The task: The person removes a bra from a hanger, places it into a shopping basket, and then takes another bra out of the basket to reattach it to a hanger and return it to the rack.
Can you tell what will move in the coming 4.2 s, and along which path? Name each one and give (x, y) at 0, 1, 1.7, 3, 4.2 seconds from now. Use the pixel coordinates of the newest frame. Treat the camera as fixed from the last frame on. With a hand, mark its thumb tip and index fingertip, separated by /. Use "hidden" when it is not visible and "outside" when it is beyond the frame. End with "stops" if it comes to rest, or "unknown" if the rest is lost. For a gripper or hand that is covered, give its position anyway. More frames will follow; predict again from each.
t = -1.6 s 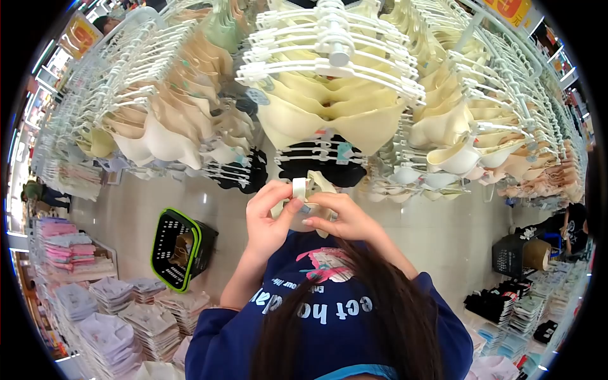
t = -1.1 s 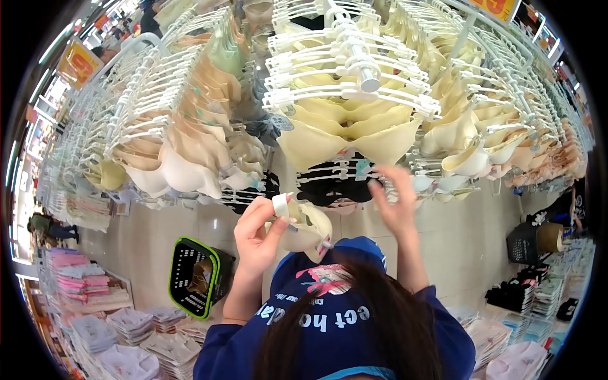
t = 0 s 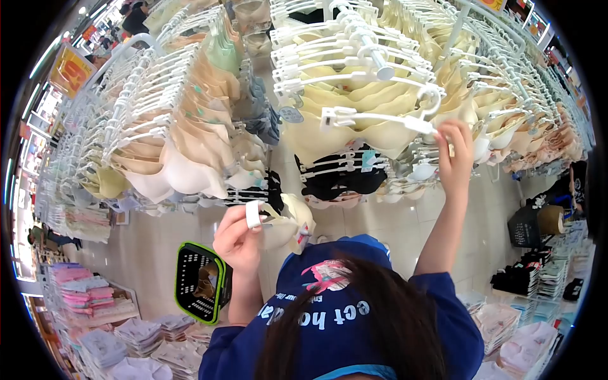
pale yellow bra: (287, 224) (317, 219) (345, 215) (370, 219) (374, 197)
white plastic clip hanger: (409, 123) (357, 190) (370, 194) (395, 196) (393, 211)
left hand: (262, 221)/(259, 214) (300, 213)/(294, 196) (344, 206)/(335, 199) (352, 210)/(331, 202) (359, 186)/(363, 179)
right hand: (438, 134)/(440, 131) (381, 190)/(383, 187) (350, 208)/(345, 187) (390, 197)/(380, 184) (380, 222)/(372, 220)

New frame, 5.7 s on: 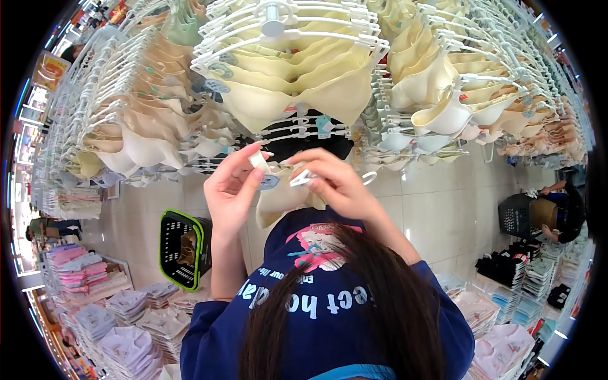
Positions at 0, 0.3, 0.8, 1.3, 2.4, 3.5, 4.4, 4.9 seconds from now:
pale yellow bra: (282, 198) (274, 187) (277, 193) (284, 195) (287, 183) (228, 186) (248, 191) (251, 211)
white plastic clip hanger: (328, 178) (335, 144) (315, 134) (311, 133) (314, 138) (285, 173) (193, 137) (199, 122)
left hand: (261, 170)/(256, 144) (249, 164)/(232, 133) (250, 172)/(242, 167) (261, 174)/(259, 164) (270, 166)/(265, 146) (137, 172)/(158, 165) (113, 218)/(122, 208) (127, 206)/(133, 193)
right hand: (308, 183)/(297, 178) (330, 145)/(322, 137) (280, 138)/(278, 129) (274, 137)/(275, 131) (275, 150)/(278, 139) (291, 160)/(282, 165) (338, 107)/(340, 98) (324, 107)/(340, 115)

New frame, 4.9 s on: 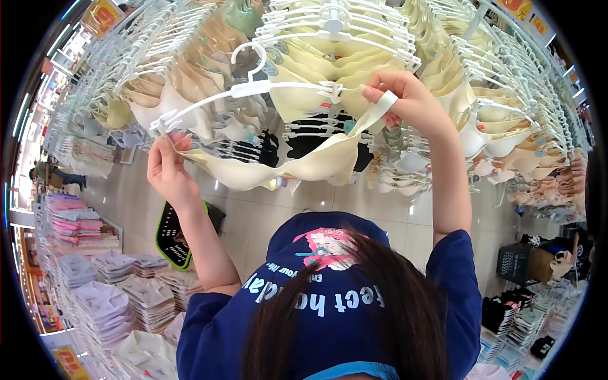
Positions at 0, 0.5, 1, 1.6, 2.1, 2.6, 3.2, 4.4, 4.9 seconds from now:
pale yellow bra: (280, 169) (278, 167) (278, 189) (290, 177) (303, 174) (305, 174) (312, 157) (299, 163) (313, 149)
white plastic clip hanger: (250, 88) (272, 100) (339, 146) (344, 151) (340, 154) (331, 156) (338, 164) (333, 167) (369, 162)
left hand: (160, 141)/(169, 133) (176, 144)/(188, 139) (252, 147)/(264, 146) (274, 157)/(273, 133) (292, 157)/(296, 147) (303, 164)/(306, 146) (286, 132)/(287, 130) (279, 128)/(308, 121) (258, 123)/(272, 108)
right hand: (364, 94)/(374, 105) (369, 133)/(375, 138) (346, 157)/(347, 137) (364, 157)/(358, 162) (347, 148)/(357, 118) (316, 159)/(317, 146) (307, 170)/(309, 152) (315, 176)/(296, 139) (342, 160)/(342, 127)

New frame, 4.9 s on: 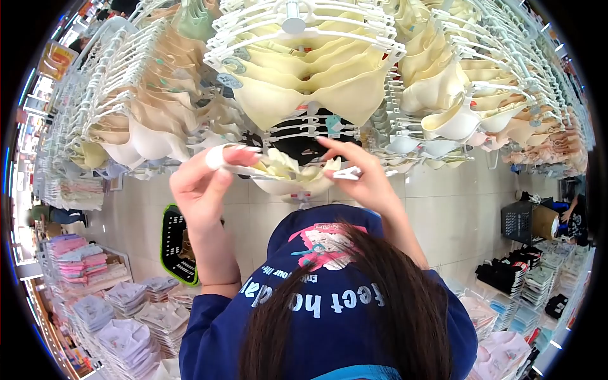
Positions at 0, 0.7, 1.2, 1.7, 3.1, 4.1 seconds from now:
pale yellow bra: (295, 179) (271, 203) (267, 213) (273, 219) (294, 201) (307, 189)
white plastic clip hanger: (359, 174) (303, 185) (303, 194) (307, 204) (310, 188) (327, 175)
left hand: (225, 172)/(236, 148) (234, 182)/(233, 150) (232, 173)/(232, 152) (262, 162)/(270, 155) (280, 182)/(290, 169) (294, 169)/(301, 161)
right hand: (329, 175)/(323, 140) (265, 206)/(250, 160) (267, 204)/(263, 193) (274, 210)/(274, 193) (292, 193)/(302, 168) (302, 182)/(314, 152)

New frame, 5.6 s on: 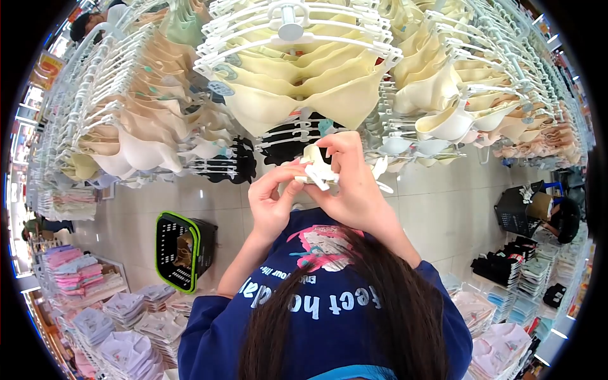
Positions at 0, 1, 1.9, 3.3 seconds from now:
pale yellow bra: (306, 173) (301, 196) (296, 201) (300, 211)
white plastic clip hanger: (337, 178) (374, 169) (334, 175) (333, 182)
left hand: (301, 179)/(305, 174) (285, 173)/(288, 167) (292, 186)/(271, 175) (295, 194)/(277, 178)
right hand: (312, 180)/(323, 141) (372, 179)/(374, 153) (316, 180)/(314, 169) (319, 188)/(318, 177)

